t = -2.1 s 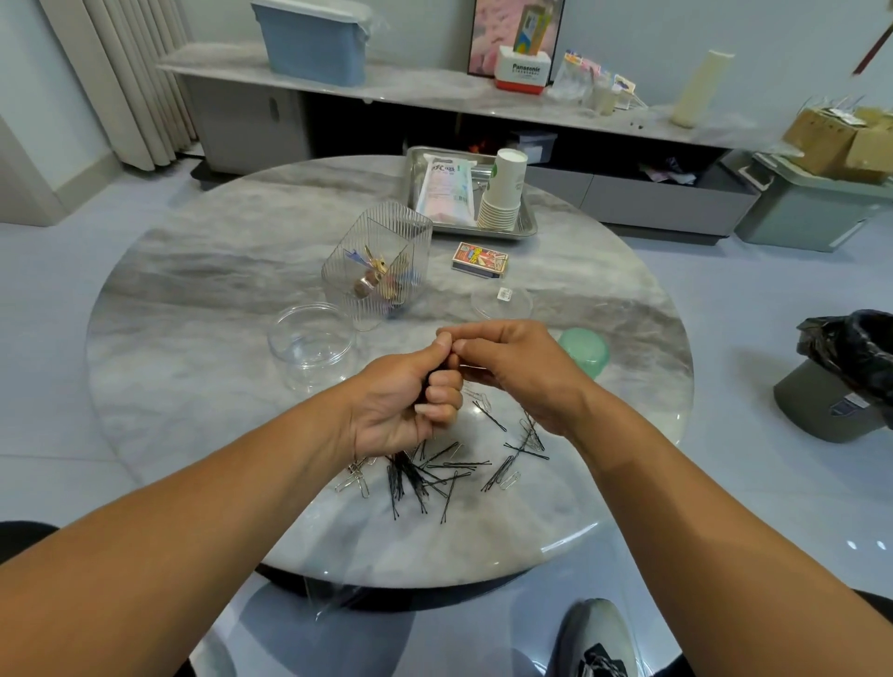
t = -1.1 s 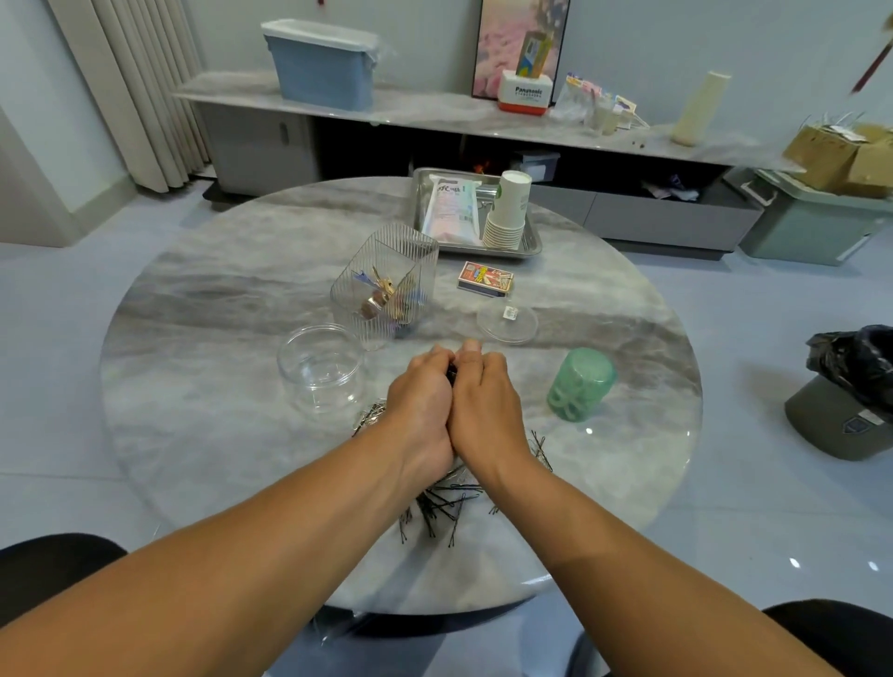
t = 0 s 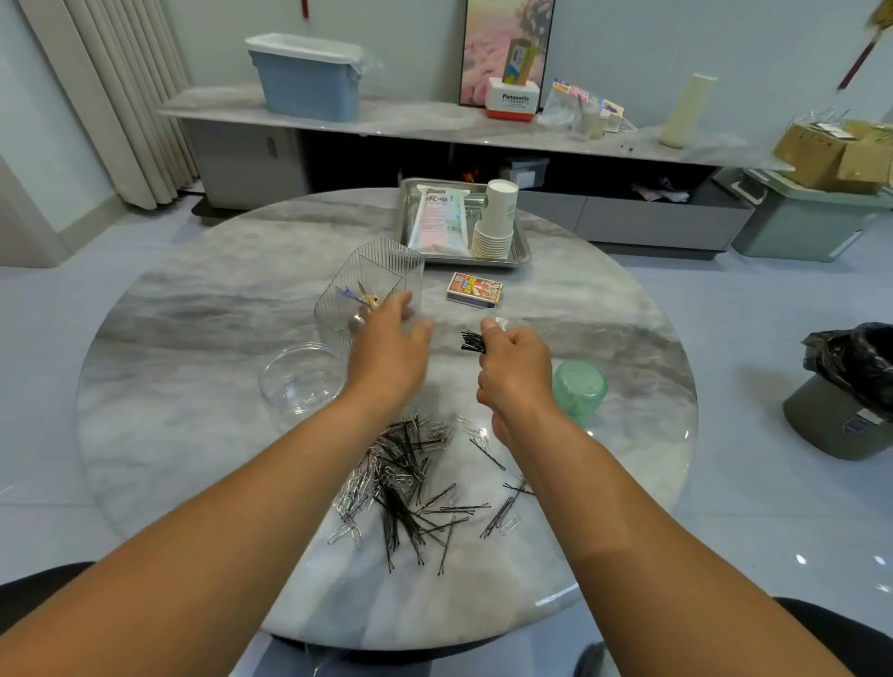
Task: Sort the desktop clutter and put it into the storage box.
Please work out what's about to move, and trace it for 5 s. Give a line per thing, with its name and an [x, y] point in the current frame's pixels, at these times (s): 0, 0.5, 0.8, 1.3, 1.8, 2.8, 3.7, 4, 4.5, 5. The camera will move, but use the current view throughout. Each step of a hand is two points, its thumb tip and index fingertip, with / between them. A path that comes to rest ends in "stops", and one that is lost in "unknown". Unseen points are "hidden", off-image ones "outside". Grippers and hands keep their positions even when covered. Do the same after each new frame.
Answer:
clear ribbed storage box: [370, 290] [387, 309] [425, 359] [420, 359] [420, 370] [442, 338] stops
bunch of black bobby pins: [474, 342] [475, 315] [488, 301] [415, 336] [399, 366] stops
left hand: [430, 316]/[416, 299] [369, 344]/[389, 325] [371, 373]/[389, 355] [418, 387]/[386, 336] [366, 401]/[368, 353] [367, 461]/[337, 456] [373, 459]/[363, 450] [367, 441]/[360, 445] [370, 432]/[359, 417] [371, 462]/[357, 463]
right hand: [488, 317]/[494, 347] [485, 283]/[494, 314] [498, 270]/[510, 298] [409, 306]/[433, 315] [404, 314]/[431, 340] [493, 463]/[499, 449] [473, 447]/[467, 442] [456, 451]/[458, 452] [423, 458]/[414, 415] [438, 448]/[454, 450]

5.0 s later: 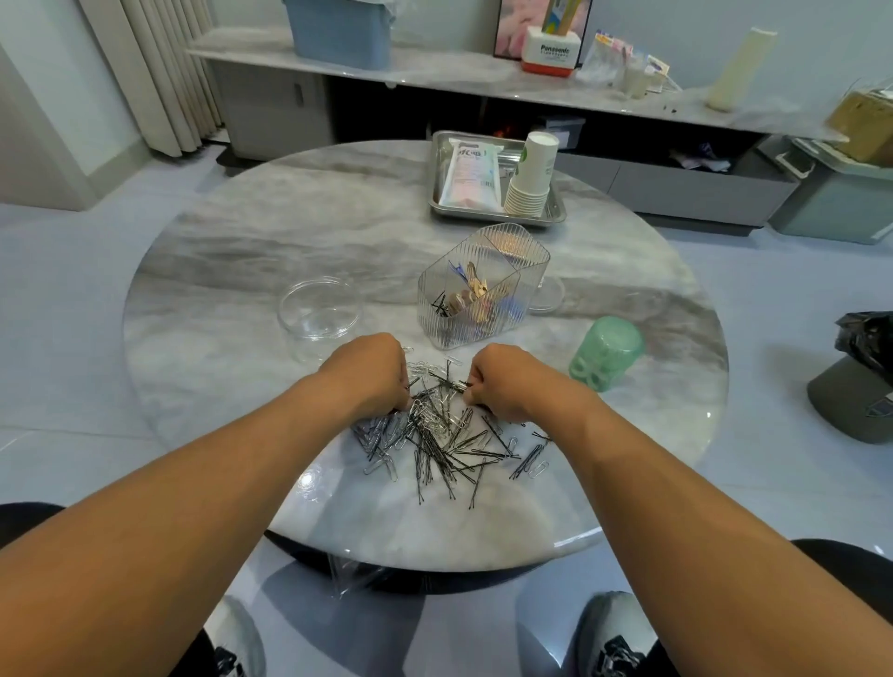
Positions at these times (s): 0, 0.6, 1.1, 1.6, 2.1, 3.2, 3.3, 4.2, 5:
bunch of black bobby pins: [414, 353] [432, 357] [447, 357] [450, 366] [452, 365] [450, 346] [447, 345] [449, 348] [373, 372]
left hand: [405, 403]/[392, 402] [431, 371]/[437, 369] [429, 342]/[435, 352] [439, 345]/[447, 359] [441, 370]/[448, 361] [453, 341]/[468, 340] [448, 338]/[465, 339] [429, 285]/[483, 344] [392, 429]/[378, 411]
right hand: [470, 394]/[486, 396] [477, 386]/[490, 372] [483, 367]/[487, 358] [477, 364]/[475, 361] [478, 354]/[480, 352] [470, 336]/[471, 343] [468, 334]/[471, 342] [444, 322]/[430, 314] [507, 422]/[509, 409]

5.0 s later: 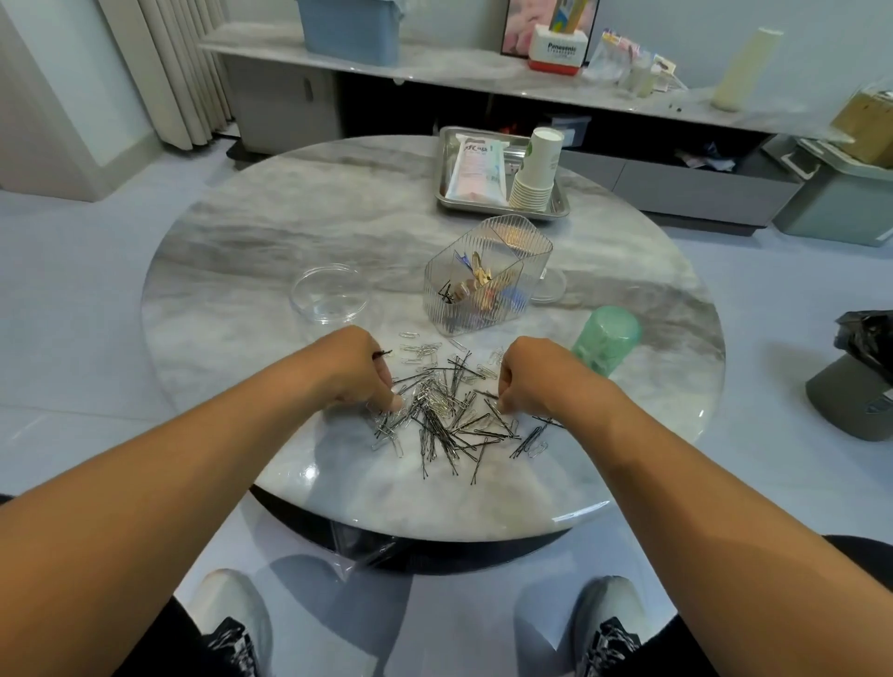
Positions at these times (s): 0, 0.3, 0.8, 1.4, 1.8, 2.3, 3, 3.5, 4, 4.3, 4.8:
bunch of black bobby pins: [381, 355] [386, 361] [395, 345] [403, 324] [399, 324] [409, 310] [418, 309] [435, 294] [438, 281] [450, 294] [450, 294]
left hand: [399, 409]/[385, 391] [379, 399]/[373, 394] [402, 376]/[392, 375] [406, 341]/[397, 348] [398, 336]/[410, 329] [416, 297]/[414, 310] [411, 290]/[425, 304] [433, 277]/[447, 273] [415, 220]/[452, 272] [402, 187]/[443, 263] [411, 375]/[399, 365]
right hand: [509, 405]/[511, 393] [522, 391]/[521, 393] [511, 398]/[516, 386] [480, 386]/[464, 364] [469, 383]/[464, 372] [469, 335]/[475, 349] [440, 311]/[439, 314] [459, 247]/[472, 260] [460, 254]/[459, 257] [477, 260]/[472, 258] [450, 372]/[430, 362]

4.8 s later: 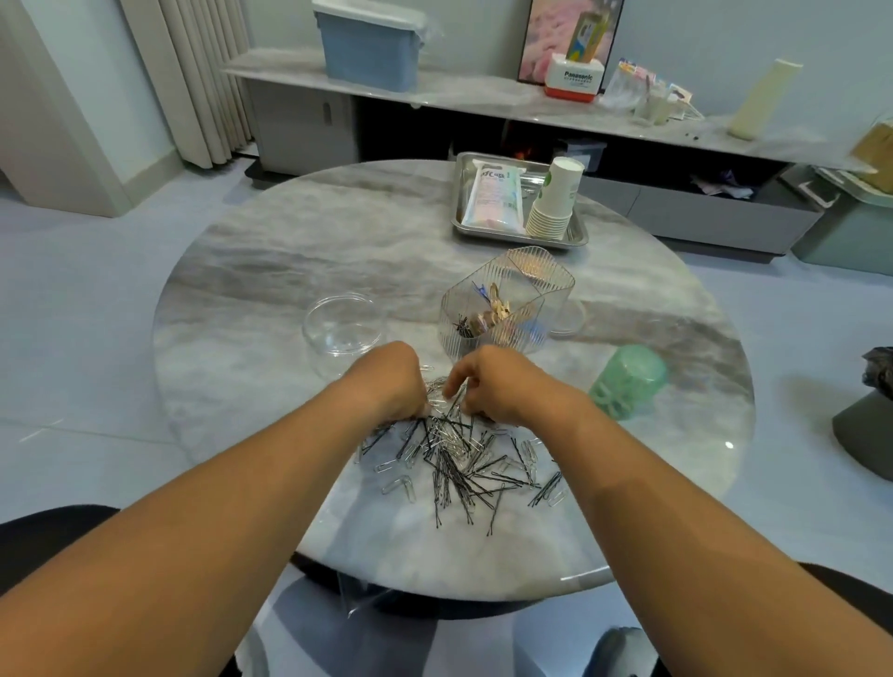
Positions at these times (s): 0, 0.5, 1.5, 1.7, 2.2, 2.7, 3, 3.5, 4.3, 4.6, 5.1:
bunch of black bobby pins: hidden hidden [439, 400] [442, 387] [411, 365] [421, 370] [435, 365] [462, 369] [428, 373] [446, 372] [454, 345]
left hand: [425, 411]/[413, 399] [409, 404]/[400, 408] [410, 389]/[409, 400] [406, 384]/[409, 397] [399, 387]/[401, 376] [413, 398]/[416, 383] [421, 371]/[428, 372] [463, 386]/[457, 380] [421, 394]/[417, 374] [438, 395]/[432, 375] [459, 383]/[474, 371]
right hand: [466, 409]/[445, 398] [497, 396]/[500, 401] [517, 390]/[517, 392] [514, 422]/[505, 405] [514, 415]/[519, 416] [509, 403]/[508, 416] [517, 391]/[522, 401] [466, 353]/[477, 351] [484, 377]/[497, 379] [456, 388]/[468, 382] [451, 357]/[461, 358]

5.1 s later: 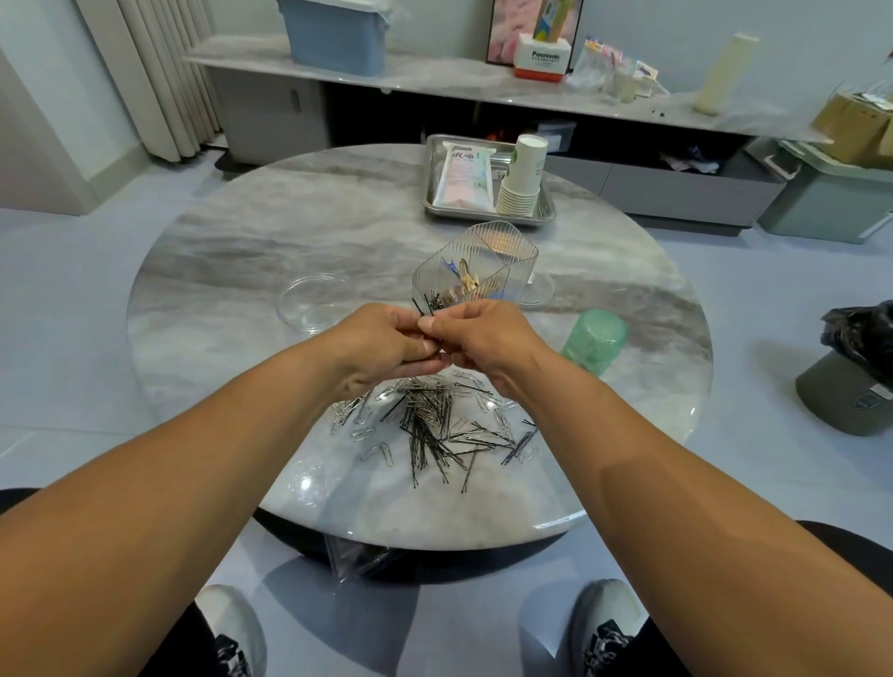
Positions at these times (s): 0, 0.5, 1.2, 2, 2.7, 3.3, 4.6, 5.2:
bunch of black bobby pins: [423, 315] [368, 343] [333, 352] [363, 361] [376, 348] [415, 342] [377, 329] [345, 355]
left hand: [429, 352]/[444, 341] [379, 331]/[387, 329] [330, 378]/[323, 384] [342, 385]/[343, 387] [369, 361]/[357, 364] [428, 352]/[436, 344] [373, 310]/[383, 313] [352, 323]/[360, 314]
right hand: [420, 327]/[430, 328] [428, 347]/[426, 335] [469, 375]/[473, 384] [470, 403]/[472, 398] [468, 395]/[487, 395] [431, 366]/[440, 368] [472, 392]/[464, 388] [468, 375]/[461, 379]

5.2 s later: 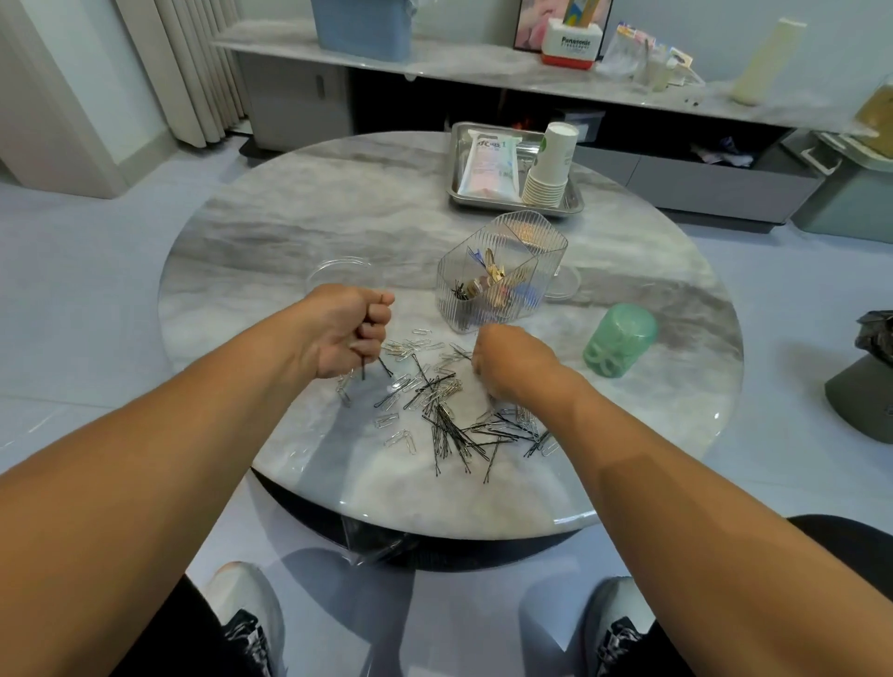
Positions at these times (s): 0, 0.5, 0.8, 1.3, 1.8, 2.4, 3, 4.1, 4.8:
bunch of black bobby pins: [370, 342] [389, 340] [401, 351] [458, 327] [449, 320] [428, 348] [386, 337] [394, 342] [437, 348]
small bunch of black bobby pins: hidden [449, 431] [449, 431] [449, 431] [449, 431] [449, 431] [449, 431] [491, 358] [447, 345]
left hand: [378, 310]/[387, 301] [383, 363]/[371, 367] [376, 354]/[372, 364] [463, 331]/[454, 338] [468, 325]/[459, 335] [402, 301]/[450, 329] [393, 291]/[399, 302] [396, 305]/[414, 324] [423, 304]/[473, 332]
right hand: [491, 366]/[484, 369] [519, 390]/[516, 383] [525, 371]/[527, 376] [469, 321]/[463, 333] [467, 313]/[465, 320] [453, 324]/[450, 335] [437, 386]/[471, 376] [485, 359]/[500, 365] [449, 341]/[462, 341]

